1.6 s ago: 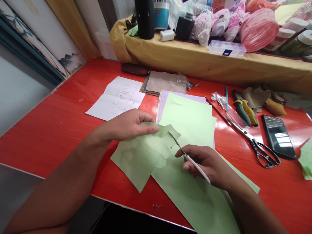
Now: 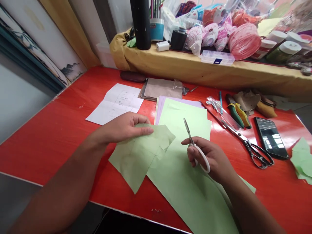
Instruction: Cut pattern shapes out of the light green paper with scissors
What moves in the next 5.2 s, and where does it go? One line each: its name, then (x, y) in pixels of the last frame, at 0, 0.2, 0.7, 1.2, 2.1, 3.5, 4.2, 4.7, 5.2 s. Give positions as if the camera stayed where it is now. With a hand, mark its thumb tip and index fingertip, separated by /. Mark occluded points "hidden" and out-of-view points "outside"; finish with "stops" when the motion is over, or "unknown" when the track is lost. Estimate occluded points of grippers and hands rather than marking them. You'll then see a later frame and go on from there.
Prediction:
light green paper pattern piece: (139, 153) (142, 163) (145, 169) (156, 152) (189, 124) (140, 104) (144, 105) (153, 109) (151, 108)
white-handled scissors: (193, 145) (191, 147) (187, 151) (195, 145) (222, 134) (193, 149) (191, 149) (191, 146) (191, 146)
left hand: (154, 133)/(146, 136) (160, 144)/(153, 146) (168, 149)/(158, 152) (166, 125)/(164, 117) (180, 136)/(182, 137) (153, 114)/(162, 125) (158, 117)/(167, 135) (161, 118)/(175, 138) (164, 119)/(172, 137)
right hand: (185, 146)/(182, 147) (183, 148)/(180, 147) (178, 153)/(181, 155) (185, 145)/(188, 149) (211, 131)/(209, 135) (193, 153)/(178, 148) (188, 153)/(177, 149) stops

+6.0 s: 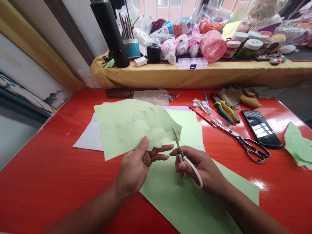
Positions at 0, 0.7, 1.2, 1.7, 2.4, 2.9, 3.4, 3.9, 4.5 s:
light green paper pattern piece: (135, 126) (136, 127) (139, 128) (141, 129) (140, 129) (143, 129) (141, 129) (139, 128) (143, 129)
left hand: (150, 134)/(158, 152) (151, 134)/(158, 151) (151, 135)/(159, 151) (152, 135)/(161, 150) (148, 135)/(161, 151) (149, 135)/(164, 149) stops

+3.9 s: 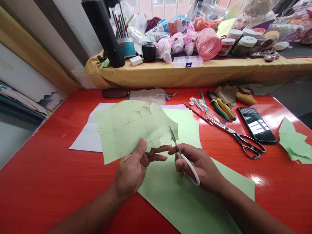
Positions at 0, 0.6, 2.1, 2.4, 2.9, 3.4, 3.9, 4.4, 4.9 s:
left hand: (147, 135)/(160, 151) (146, 135)/(162, 150) (148, 136)/(160, 154) (148, 137)/(159, 155) (147, 137)/(162, 152) (148, 138)/(167, 151) (148, 137)/(162, 157) (148, 137)/(164, 153) (148, 137)/(159, 156)

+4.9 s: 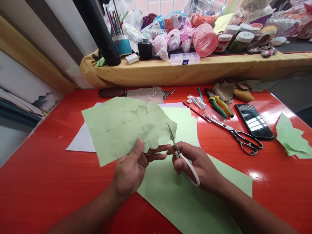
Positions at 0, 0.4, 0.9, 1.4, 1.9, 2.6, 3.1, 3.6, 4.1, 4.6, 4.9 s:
light green paper pattern piece: (128, 128) (135, 127) (132, 124) (135, 125) (134, 126) (129, 127) (133, 128) (121, 122) (140, 128) (145, 129) (151, 134)
white-handled scissors: (178, 153) (177, 155) (175, 156) (175, 157) (177, 154) (177, 155) (177, 156) (175, 158) (189, 140) (189, 143) (188, 146)
left hand: (144, 136)/(156, 155) (144, 134)/(156, 134) (136, 129)/(144, 135) (138, 131)/(147, 137) (143, 133)/(153, 140) (144, 135)/(154, 149) (142, 134)/(151, 150) (134, 127)/(134, 145) (147, 135)/(157, 152) (155, 143)/(168, 153) (163, 149)/(168, 168)
right hand: (173, 160)/(170, 158) (171, 162)/(168, 159) (170, 166)/(166, 160) (170, 166)/(165, 161) (173, 163)/(169, 160) (172, 162)/(169, 161) (171, 163)/(167, 160) (167, 166)/(166, 161) (181, 139)/(178, 143) (177, 143)/(180, 151) (175, 148)/(180, 152)

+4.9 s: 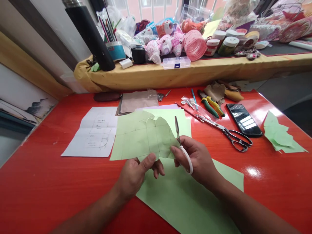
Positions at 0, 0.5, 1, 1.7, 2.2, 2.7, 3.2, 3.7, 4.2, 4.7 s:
light green paper pattern piece: (145, 136) (143, 136) (142, 131) (133, 120) (134, 121) (139, 123) (138, 124) stops
white-handled scissors: (181, 146) (176, 148) (177, 144) (170, 152) (171, 149) (172, 148) stops
left hand: (156, 150)/(162, 168) (157, 148)/(153, 170) (158, 142)/(157, 162) (149, 121)/(152, 135) (152, 125)/(154, 140) (154, 127)/(157, 144) (155, 128)/(159, 146) (156, 128)/(160, 147) (156, 128)/(162, 145) (157, 128)/(161, 149)
right hand: (168, 148)/(173, 153) (164, 152)/(171, 156) (166, 148)/(172, 152) (163, 156)/(160, 155) (165, 154)/(162, 153) (166, 151)/(163, 150) (167, 150)/(164, 150) (166, 149)/(164, 151) (167, 149)/(165, 152) (167, 150)/(166, 153)

